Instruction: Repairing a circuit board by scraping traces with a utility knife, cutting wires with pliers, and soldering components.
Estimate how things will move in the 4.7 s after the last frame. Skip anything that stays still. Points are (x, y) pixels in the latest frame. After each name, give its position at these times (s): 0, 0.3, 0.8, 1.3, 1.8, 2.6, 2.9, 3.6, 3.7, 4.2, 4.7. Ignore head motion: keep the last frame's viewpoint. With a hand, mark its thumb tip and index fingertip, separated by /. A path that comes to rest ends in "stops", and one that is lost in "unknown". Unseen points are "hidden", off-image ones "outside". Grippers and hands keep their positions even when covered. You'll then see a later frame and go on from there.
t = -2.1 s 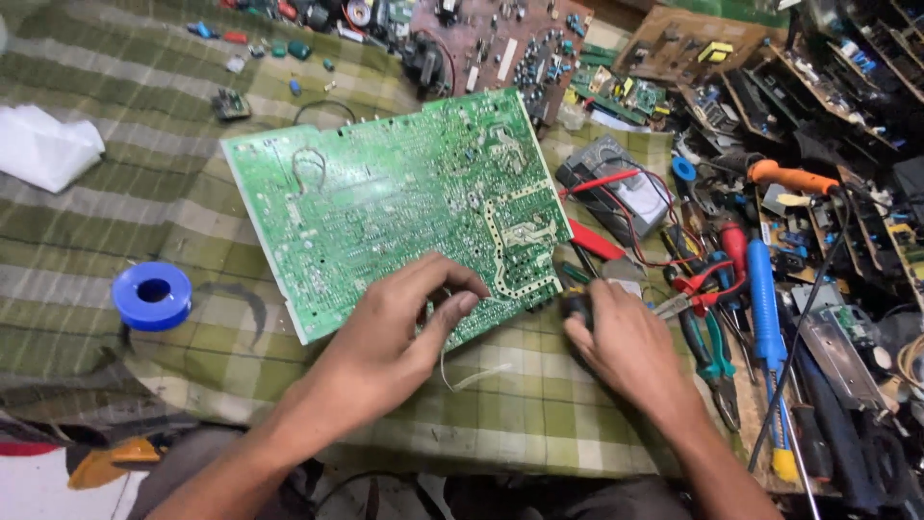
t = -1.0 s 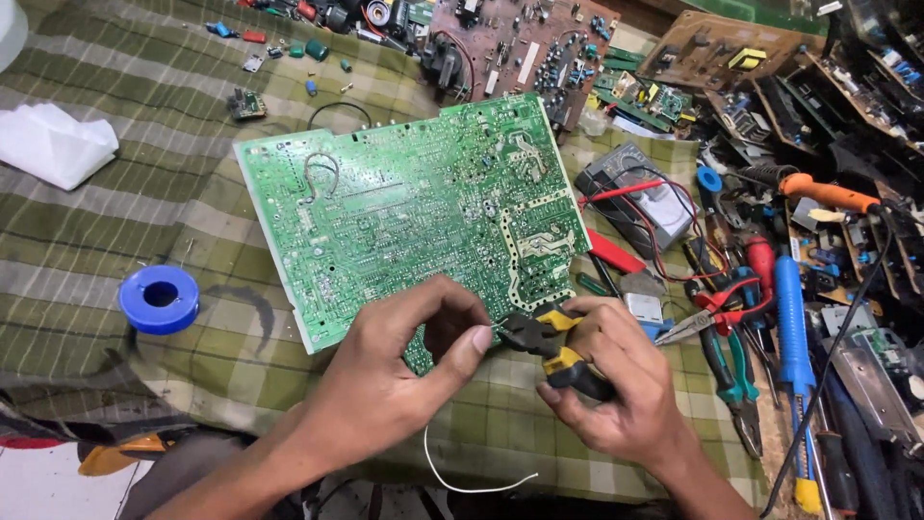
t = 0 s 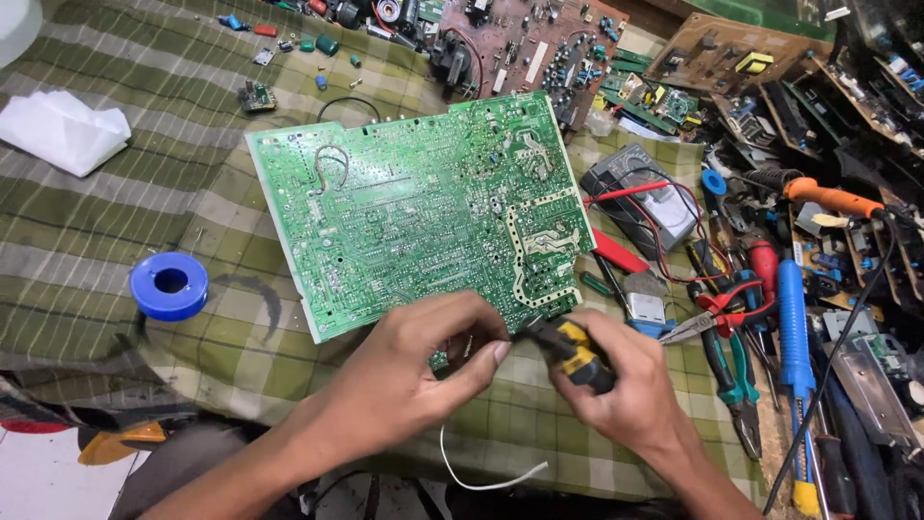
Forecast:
yellow and black cutting pliers: (575, 354) (601, 338) (582, 337) (609, 336) (610, 330) (614, 327) (574, 352) (566, 353) (566, 353) (577, 369) (578, 362)
thin white wire: (442, 436) (441, 431) (452, 415) (484, 430) (492, 430) (471, 424) (460, 429) (456, 437) (456, 437) (463, 448) (453, 446)
left hand: (507, 349)/(500, 345) (511, 354)/(510, 347) (511, 349)/(508, 332) (537, 365)/(526, 360) (543, 370)/(536, 358) (515, 347)/(517, 336) (507, 348)/(510, 338) (504, 349)/(505, 345) (508, 349)/(504, 347) (515, 361)/(508, 364) (509, 362)/(505, 362)
right hand: (555, 363)/(560, 328) (572, 342)/(591, 312) (550, 359)/(538, 332) (560, 361)/(579, 290) (550, 370)/(584, 294) (593, 349)/(625, 318) (550, 370)/(575, 359) (538, 375)/(569, 363) (538, 374)/(571, 362) (551, 372)/(592, 389) (545, 364)/(594, 374)

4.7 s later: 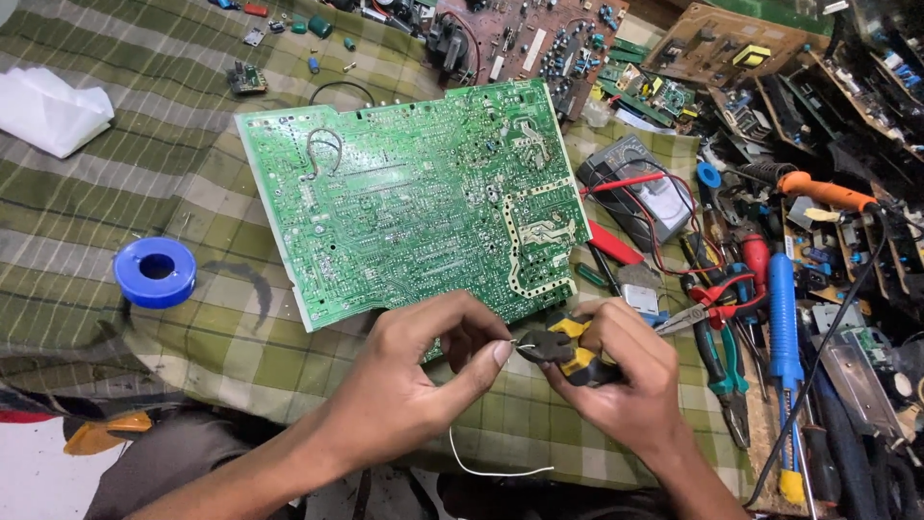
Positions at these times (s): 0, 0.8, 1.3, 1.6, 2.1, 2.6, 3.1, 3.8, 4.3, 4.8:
yellow and black cutting pliers: (575, 352) (574, 353) (576, 351) (576, 351) (582, 357) (617, 337) (578, 350) (583, 351) (583, 317) (651, 305)
thin white wire: (450, 435) (451, 436) (457, 429) (457, 430) (464, 432) (472, 415) (480, 406) (482, 407) (472, 408) (458, 277)
left hand: (507, 350)/(503, 351) (511, 354)/(506, 351) (512, 353)/(503, 353) (514, 356)/(504, 356) (518, 362)/(512, 355) (505, 356)/(497, 355) (509, 353)/(501, 352) (512, 354)/(503, 354) (496, 349)/(497, 345) (441, 288)/(454, 282)
right hand: (542, 354)/(591, 364) (544, 357)/(594, 368) (545, 358)/(591, 362) (545, 357)/(589, 365) (553, 350)/(594, 373) (584, 331)/(628, 357) (541, 360)/(591, 362) (548, 356)/(599, 365) (566, 337)/(605, 346) (642, 317)/(677, 307)

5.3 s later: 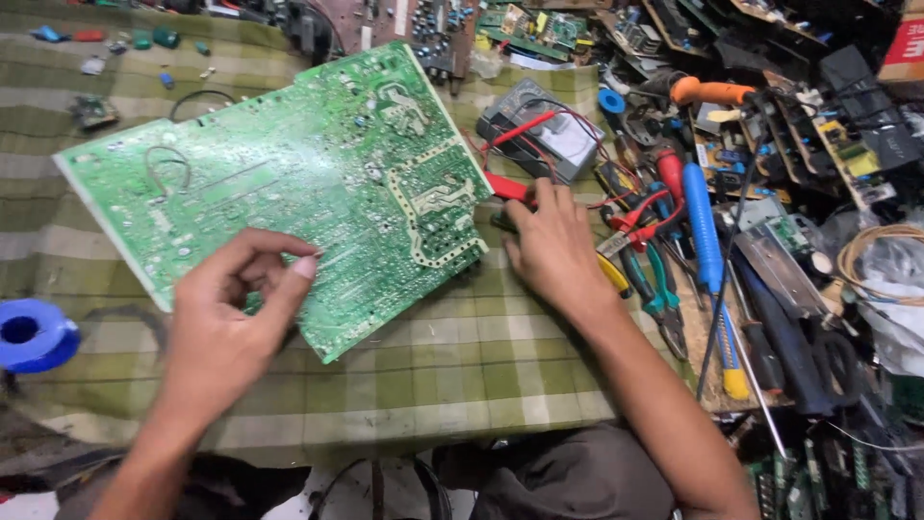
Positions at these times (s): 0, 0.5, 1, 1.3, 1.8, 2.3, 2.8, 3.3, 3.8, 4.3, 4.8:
yellow and black cutting pliers: (606, 269) (606, 269) (554, 239) (573, 225) (461, 283) (447, 300) (448, 306) (465, 285) (443, 300) (443, 299) (456, 302)
thin white wire: (321, 254) (370, 295) (372, 336) (371, 334) (343, 343) (361, 348) (355, 364) (363, 352) (353, 353) (361, 348) (365, 347)
left hand: (309, 267)/(313, 258) (362, 310)/(367, 305) (365, 324)/(370, 318) (361, 315)/(367, 313) (340, 295)/(346, 298) (357, 298)/(366, 300) (359, 299)/(367, 308) (361, 298)/(370, 303) (350, 303)/(360, 307) (355, 300)/(364, 305) (360, 299)/(368, 306)
right hand: (507, 240)/(512, 211) (376, 288)/(376, 288) (532, 253)/(557, 224) (542, 239)/(565, 225) (440, 308)/(460, 283) (422, 335)/(450, 299) (420, 331)/(464, 309) (436, 302)/(475, 289) (419, 326)/(457, 302) (419, 326)/(455, 299) (443, 314)/(464, 308)

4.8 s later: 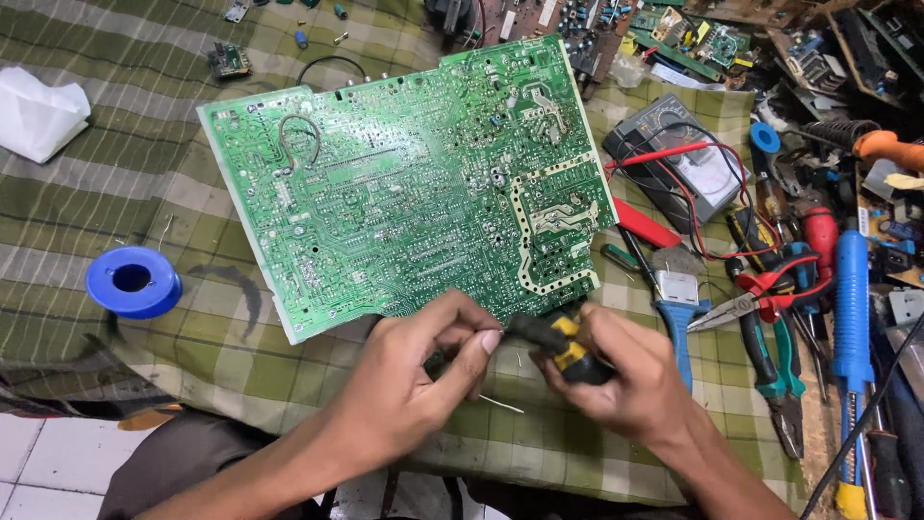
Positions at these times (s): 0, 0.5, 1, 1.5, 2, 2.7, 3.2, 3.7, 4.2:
yellow and black cutting pliers: (569, 348) (681, 281) (680, 307) stops
thin white wire: (487, 397) (487, 382) (484, 428) (486, 416) (491, 367) (410, 291) (438, 266) (439, 227) (431, 211)
red utility knife: (644, 224) (644, 224) (644, 224) (644, 224) (644, 224) (670, 186) (615, 232) (653, 238) (624, 268)
left hand: (492, 342)/(493, 347) (476, 337)/(491, 321) (500, 368)/(507, 319) (507, 407)/(504, 391) (467, 381)/(463, 379) (410, 299)/(421, 306) (442, 265)/(447, 276) (469, 240)/(484, 229) (453, 245)/(454, 231)
right hand: (556, 361)/(580, 360) (653, 292)/(695, 297) (604, 380)/(599, 334) (550, 384)/(555, 371) (666, 284)/(662, 287) (671, 209)/(695, 204) (591, 242)/(627, 191) (698, 226)/(630, 214) (546, 251)/(556, 228)

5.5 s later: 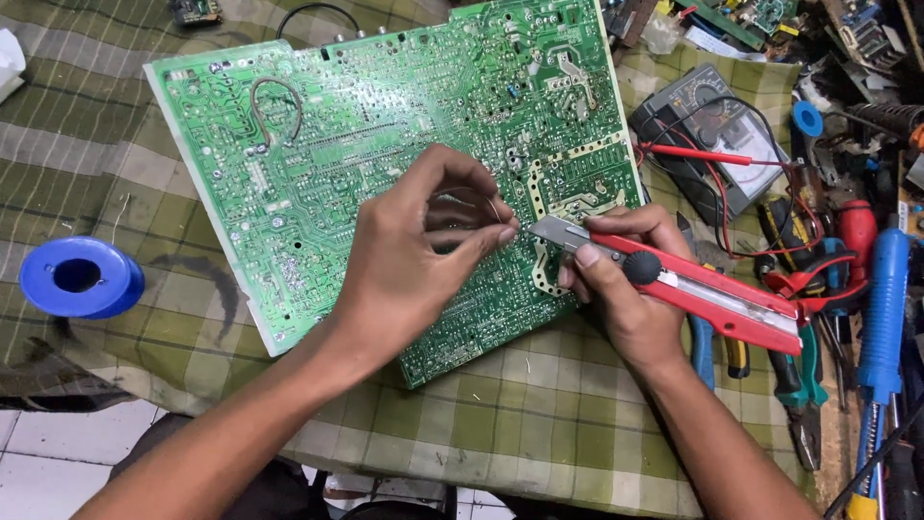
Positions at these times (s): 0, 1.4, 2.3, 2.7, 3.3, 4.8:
red utility knife: (679, 285) (689, 278) (688, 278) (687, 278) (660, 300) (654, 306)
right hand: (584, 246)/(603, 233) (597, 242)/(616, 223) (596, 241)/(613, 223) (596, 240)/(613, 222) (559, 267)/(570, 240) (555, 266)/(568, 239)

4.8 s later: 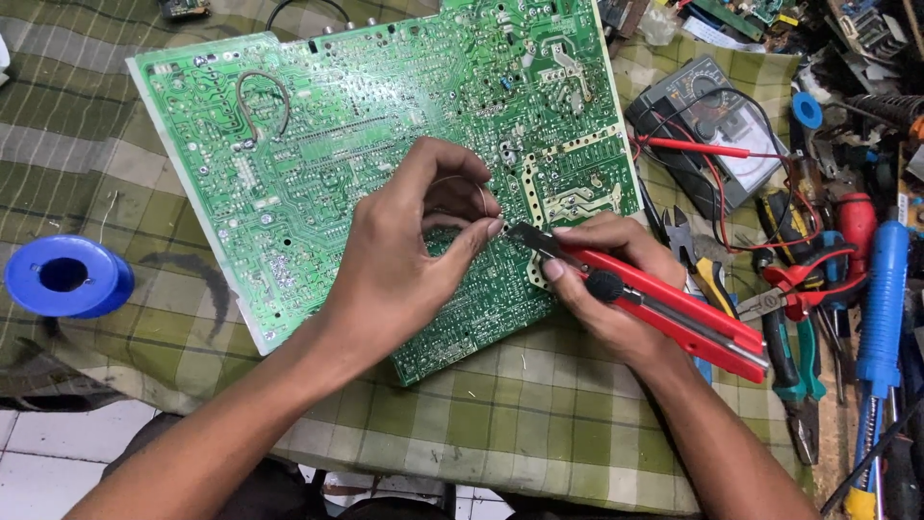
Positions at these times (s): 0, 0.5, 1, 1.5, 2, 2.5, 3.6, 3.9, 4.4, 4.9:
red utility knife: (650, 302) (656, 303) (676, 292) (807, 202) (632, 284) stops
blue solder spool: (68, 277) (68, 277) (68, 277) (68, 277) (68, 277) (68, 277) (24, 270) (357, 381) (455, 328) (501, 203)
left hand: (492, 230)/(483, 181) (496, 232)/(493, 193) (497, 242)/(505, 205) (481, 231)/(493, 196) (490, 244)/(483, 199) (465, 259)/(450, 214) (72, 292)/(25, 215) (397, 433)/(392, 283) (481, 354)/(487, 257) (514, 258)/(565, 125)
right hand: (550, 261)/(562, 234) (553, 270)/(565, 237) (566, 256)/(580, 224) (688, 189)/(695, 216) (655, 227)/(697, 231) (599, 253)/(611, 237) (643, 264)/(652, 262) (608, 371)/(606, 283) (610, 320)/(610, 303) outside

